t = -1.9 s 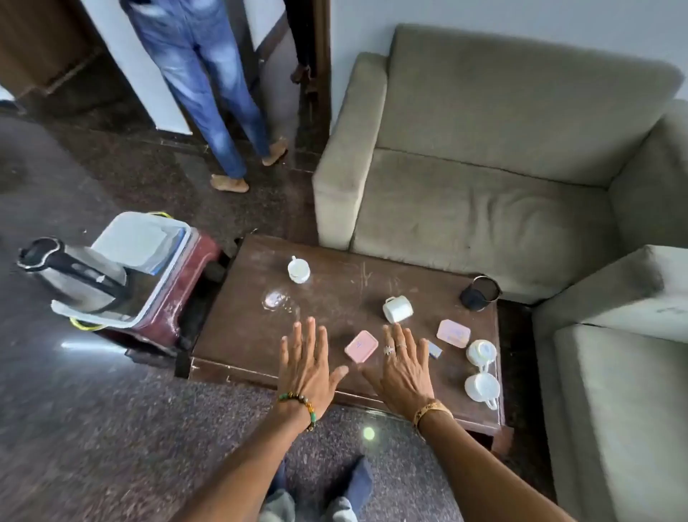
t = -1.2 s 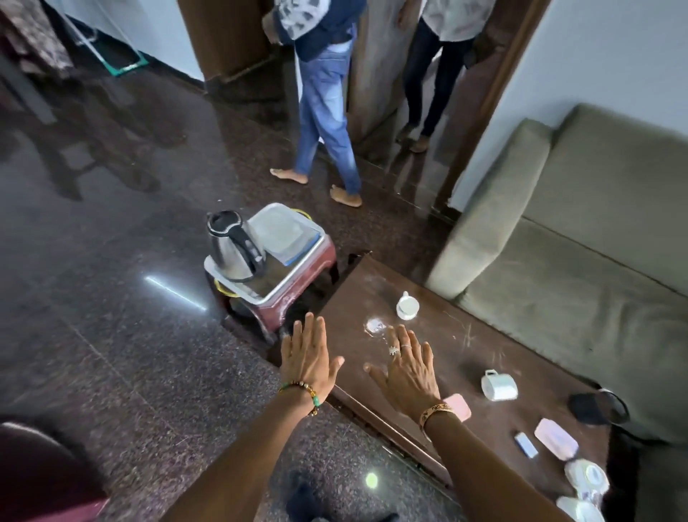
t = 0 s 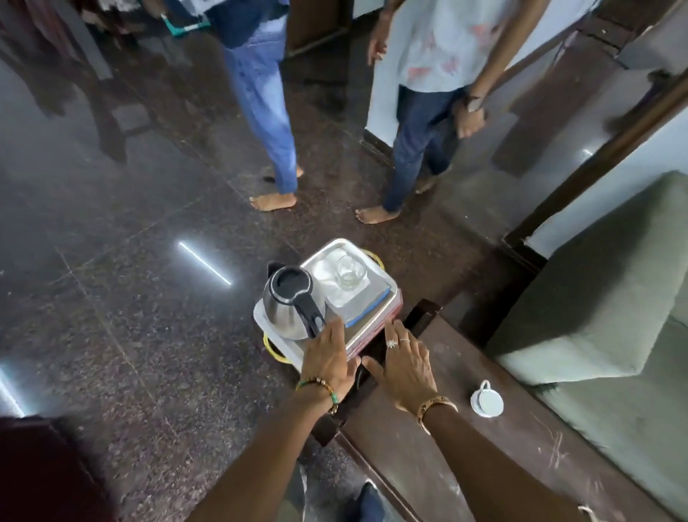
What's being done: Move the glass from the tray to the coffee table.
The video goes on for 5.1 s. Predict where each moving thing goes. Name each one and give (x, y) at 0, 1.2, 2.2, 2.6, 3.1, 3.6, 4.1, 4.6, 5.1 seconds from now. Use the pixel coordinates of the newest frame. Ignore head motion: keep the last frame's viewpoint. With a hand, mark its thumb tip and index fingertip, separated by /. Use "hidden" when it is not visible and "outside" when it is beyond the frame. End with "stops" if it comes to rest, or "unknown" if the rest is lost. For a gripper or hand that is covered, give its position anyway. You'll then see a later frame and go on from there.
clear drinking glass: (346, 271) (353, 269) (410, 274) (455, 317) (561, 464) outside outside outside outside
left hand: (356, 357)/(339, 313) (339, 280)/(335, 248) (398, 293)/(404, 259) (436, 335)/(455, 300) (542, 481)/(571, 445) outside outside outside outside
right hand: (364, 352)/(391, 317) (349, 286)/(367, 255) (395, 294)/(415, 264) (433, 337)/(466, 311) (522, 467)/(581, 465) outside outside outside outside

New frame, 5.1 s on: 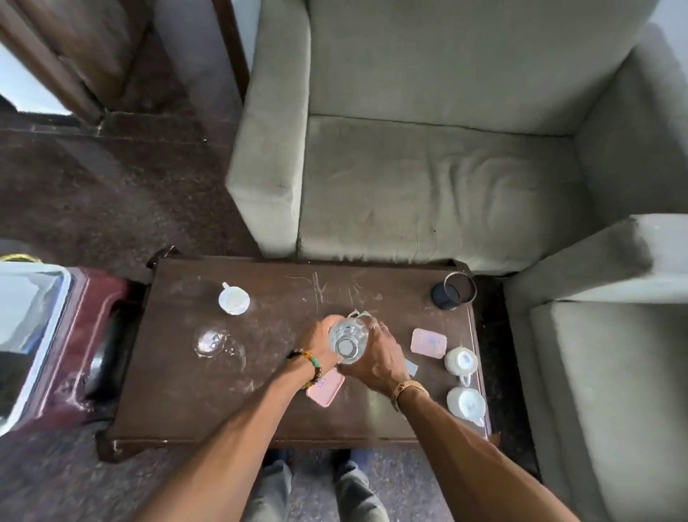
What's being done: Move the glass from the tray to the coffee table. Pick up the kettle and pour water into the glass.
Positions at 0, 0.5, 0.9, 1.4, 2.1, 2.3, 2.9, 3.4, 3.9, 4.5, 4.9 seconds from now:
clear drinking glass: (348, 340) (319, 291) stops
left hand: (347, 353)/(349, 326) (317, 297)/(312, 278) (313, 291)/(310, 278) (298, 315)/(290, 281) (273, 286)/(261, 255) (260, 284)/(244, 246) (65, 342)/(25, 281) outside outside outside outside
right hand: (336, 366)/(356, 323) (311, 307)/(324, 278) (308, 305)/(322, 279) (306, 309)/(327, 269) (301, 303)/(325, 228) (286, 313)/(325, 226) (131, 388)/(179, 258) outside outside outside outside

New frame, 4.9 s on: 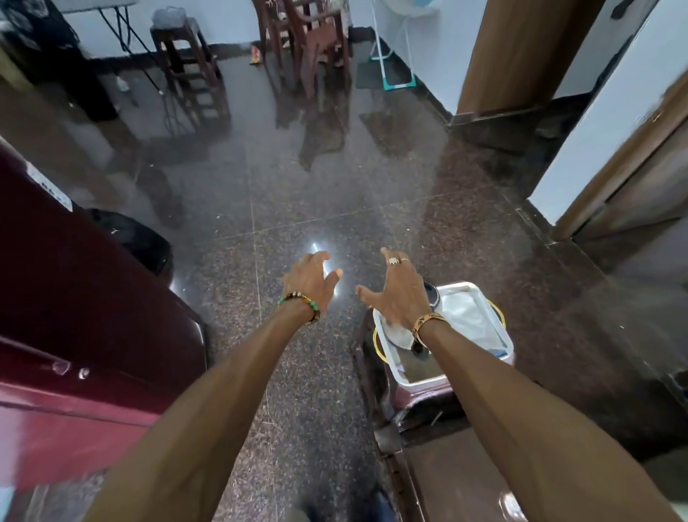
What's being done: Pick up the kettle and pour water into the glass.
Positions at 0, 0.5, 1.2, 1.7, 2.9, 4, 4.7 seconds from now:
steel kettle with black lid and handle: (409, 317) (409, 317) (409, 317) (413, 312) (460, 346) outside outside
left hand: (338, 269)/(326, 255) (362, 250)/(356, 240) (412, 282)/(406, 274) (398, 269)/(411, 287) (482, 296)/(489, 313) outside outside
right hand: (358, 286)/(386, 248) (368, 266)/(402, 241) (417, 302)/(459, 299) (414, 321)/(424, 333) (444, 347)/(441, 376) outside outside

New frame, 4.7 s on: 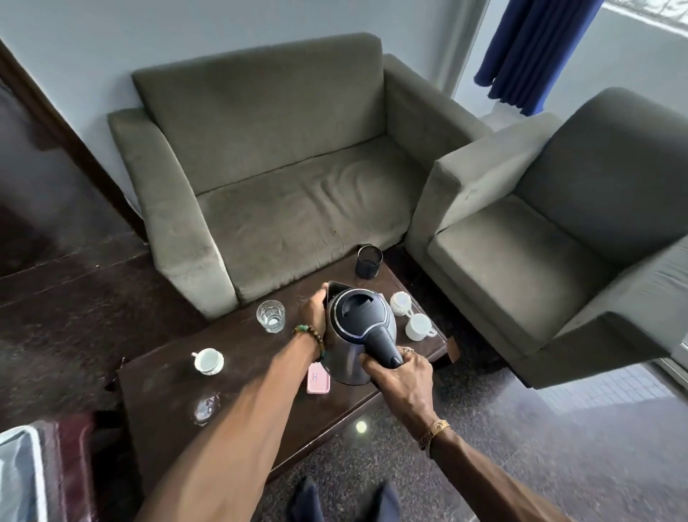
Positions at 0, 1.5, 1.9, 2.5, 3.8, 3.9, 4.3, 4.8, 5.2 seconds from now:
steel kettle with black lid and handle: (359, 333) (290, 316) stops
left hand: (328, 285)/(340, 303) (258, 294)/(270, 296) (266, 296)/(281, 304) (265, 295)/(277, 302) (276, 304)/(284, 308) (276, 304)/(282, 308) (275, 308)/(282, 310) (277, 311)/(282, 311) (276, 305)/(286, 309)
right hand: (363, 358)/(384, 376) (298, 330)/(325, 341) (301, 301)/(329, 336) (289, 285)/(304, 334) (289, 297)/(300, 318) (286, 294)/(298, 316) (280, 289)/(293, 316) (276, 287)/(289, 311) (271, 281)/(287, 310)

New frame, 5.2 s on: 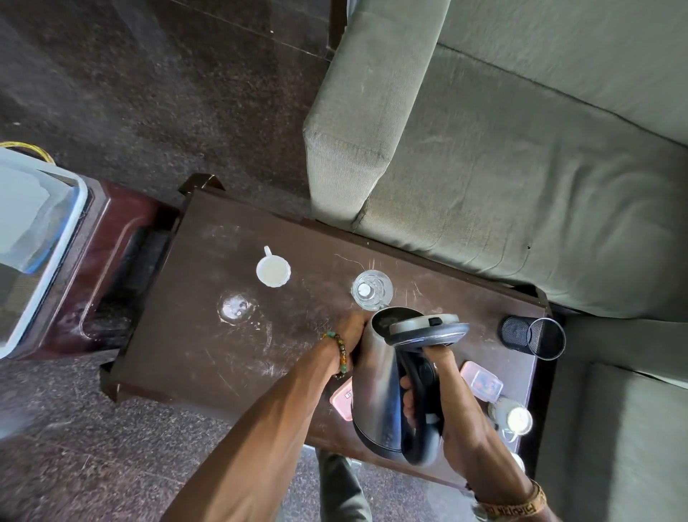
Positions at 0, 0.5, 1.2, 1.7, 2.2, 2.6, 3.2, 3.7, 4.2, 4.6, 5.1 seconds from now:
steel kettle with black lid and handle: (397, 382) (397, 388) (401, 403) (405, 405) (406, 405) (402, 405) (401, 401) (400, 399) (402, 400) (409, 401) (414, 404)
left hand: (390, 320)/(393, 323) (391, 324)/(395, 337) (396, 326)/(396, 340) (390, 337)/(395, 349) (395, 336)/(396, 352) (390, 334)/(391, 346) (383, 336)/(388, 353) (379, 335)/(386, 348) (388, 333)/(391, 348) (401, 322)/(402, 334) (393, 326)/(398, 340)
right hand: (423, 340)/(400, 384) (427, 337)/(399, 385) (437, 352)/(410, 402) (440, 356)/(409, 404) (440, 357)/(407, 401) (438, 355)/(405, 400) (438, 346)/(406, 396) (439, 341)/(405, 394) (446, 350)/(411, 403) (463, 360)/(419, 411) (479, 380)/(424, 417)

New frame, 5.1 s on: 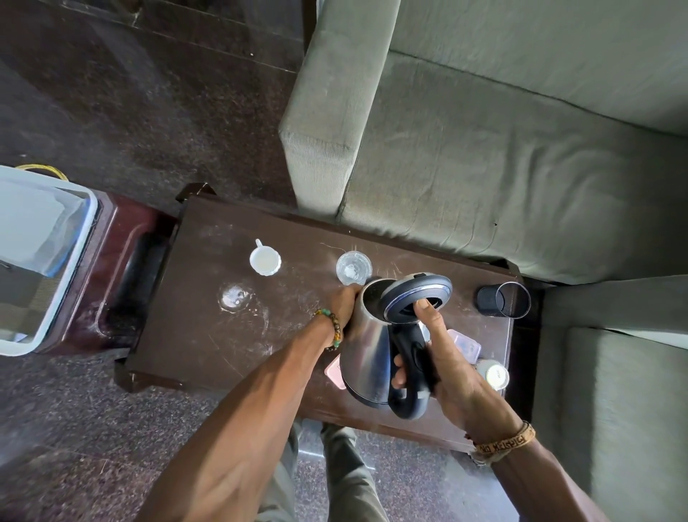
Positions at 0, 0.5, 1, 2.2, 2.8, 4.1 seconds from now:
steel kettle with black lid and handle: (384, 343) (392, 344) (356, 402) outside outside outside
left hand: (368, 289)/(373, 301) (369, 282)/(378, 295) (328, 297)/(338, 313) outside outside outside
right hand: (419, 300)/(388, 346) (426, 318)/(404, 381) (400, 376)/(373, 419) outside outside outside

